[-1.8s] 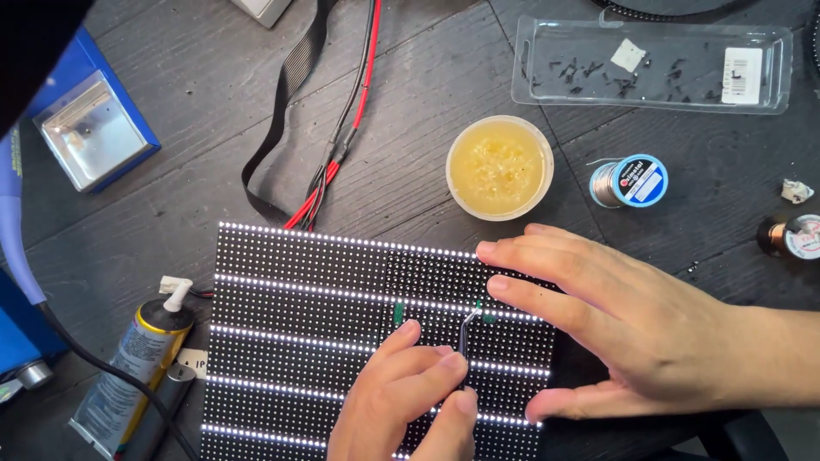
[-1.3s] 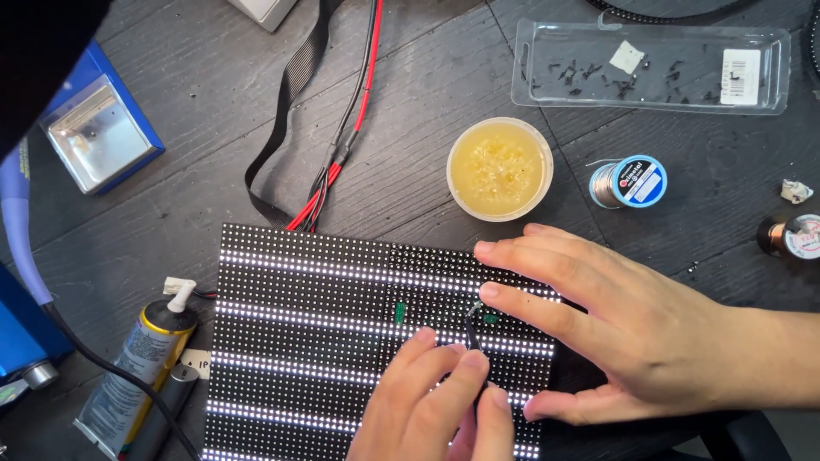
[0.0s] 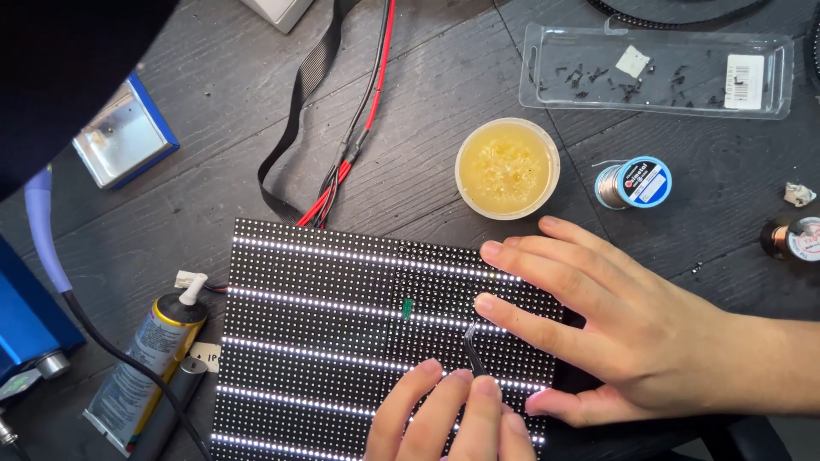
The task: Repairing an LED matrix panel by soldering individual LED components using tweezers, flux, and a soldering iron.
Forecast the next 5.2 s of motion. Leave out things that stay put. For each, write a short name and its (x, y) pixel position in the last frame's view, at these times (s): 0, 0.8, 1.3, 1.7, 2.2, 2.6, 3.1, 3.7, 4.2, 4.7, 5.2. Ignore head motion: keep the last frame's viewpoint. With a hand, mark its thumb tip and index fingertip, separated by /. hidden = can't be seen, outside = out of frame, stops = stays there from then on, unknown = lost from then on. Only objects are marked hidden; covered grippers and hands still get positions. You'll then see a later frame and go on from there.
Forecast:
black curved-tip tweezers: (480, 371) (485, 357) (483, 354) (484, 346) (493, 363) outside (722, 412) (650, 363) (626, 325) (675, 318) (619, 267)
blue and yellow soldering iron: (37, 195) (37, 195) (37, 195) (37, 195) (37, 195) (37, 195) (37, 195) hidden (267, 377) (287, 360) (285, 365)
left hand: (509, 419)/(512, 404) (493, 372)/(475, 370) (489, 361)/(482, 368) (495, 362)/(486, 365) (514, 408)/(489, 415) outside outside unknown
right hand: (525, 400)/(483, 307) (524, 406)/(511, 294) (524, 408)/(507, 299) (524, 406)/(506, 297) (529, 423)/(499, 305) outside (668, 446)/(625, 438) (612, 391)/(576, 367) (584, 353)/(558, 318) (622, 329)/(591, 309) (607, 300)/(684, 287)

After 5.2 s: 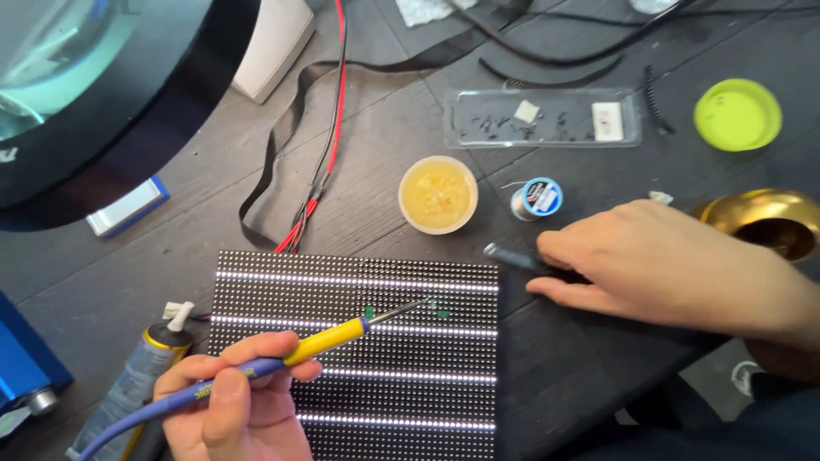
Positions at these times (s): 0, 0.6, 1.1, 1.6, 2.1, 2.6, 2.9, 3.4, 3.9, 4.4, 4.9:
black curved-tip tweezers: (545, 266) (512, 250) (512, 250) (512, 250) (512, 250) (512, 250) (512, 250) (512, 250) (512, 250) (512, 250) (524, 259)
blue and yellow soldering iron: (288, 357) (299, 372) (312, 369) (320, 366) (323, 369) (325, 367) (325, 366) (326, 367) (322, 370) (347, 405) (354, 404)
blue spool of solder wire: (537, 199) (523, 229) (522, 319) (519, 331) (522, 333) (520, 333) (520, 333) (525, 330) (517, 276) (518, 206) (518, 206)
left hand: (233, 374)/(217, 367) (239, 396)/(230, 391) (250, 374)/(246, 384) (260, 363)/(263, 371) (267, 368)/(262, 373) (266, 374)/(264, 370) (269, 375)/(262, 371) (271, 375)/(264, 369) (262, 382)/(260, 379) (350, 383)/(355, 347) (397, 355)/(405, 319)
right hand: (536, 290)/(587, 274) (515, 260)/(513, 218) (506, 364)/(518, 303) (506, 357)/(507, 311) (492, 345)/(506, 317) (491, 339)/(508, 317) (490, 340)/(506, 315) (494, 339)/(511, 314) (497, 302)/(499, 239) (513, 234)/(506, 190) (542, 252)/(551, 228)

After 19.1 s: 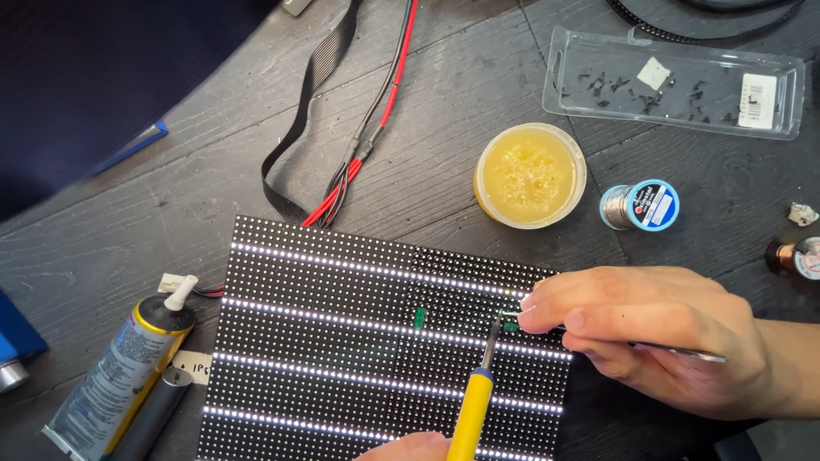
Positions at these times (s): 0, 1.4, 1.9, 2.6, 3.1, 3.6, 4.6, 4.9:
black curved-tip tweezers: (615, 338) (655, 317) (695, 324) (702, 326) (636, 333) (645, 388) hidden outside
round tub of yellow flux: (530, 175) (530, 175) (530, 175) (530, 175) (530, 175) (530, 175) (530, 175) (536, 209)
right hand: (592, 349)/(579, 323) (620, 333)/(612, 305) (644, 336)/(624, 312) (687, 331)/(653, 299) (667, 356)/(620, 299) (666, 431)/(617, 363) (556, 365)/(578, 213) (558, 341)/(614, 229)

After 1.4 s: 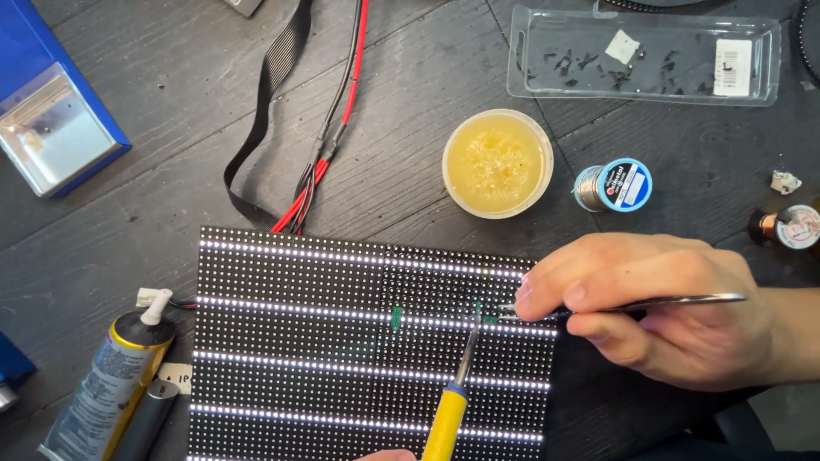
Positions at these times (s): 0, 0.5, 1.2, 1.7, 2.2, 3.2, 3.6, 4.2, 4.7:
black curved-tip tweezers: (621, 307) (661, 312) (668, 314) (603, 324) (604, 384) hidden outside outside outside
round tub of yellow flux: (497, 164) (497, 164) (497, 164) (497, 164) (497, 164) (497, 164) (506, 200) (518, 330) (522, 329)
right hand: (588, 325)/(577, 298) (612, 326)/(590, 303) (653, 320)/(617, 289) (635, 346)/(586, 290) (629, 426)/(574, 360) (520, 363)/(523, 210) (520, 339)/(549, 228) (513, 447)/(548, 344) (507, 436)/(540, 340)

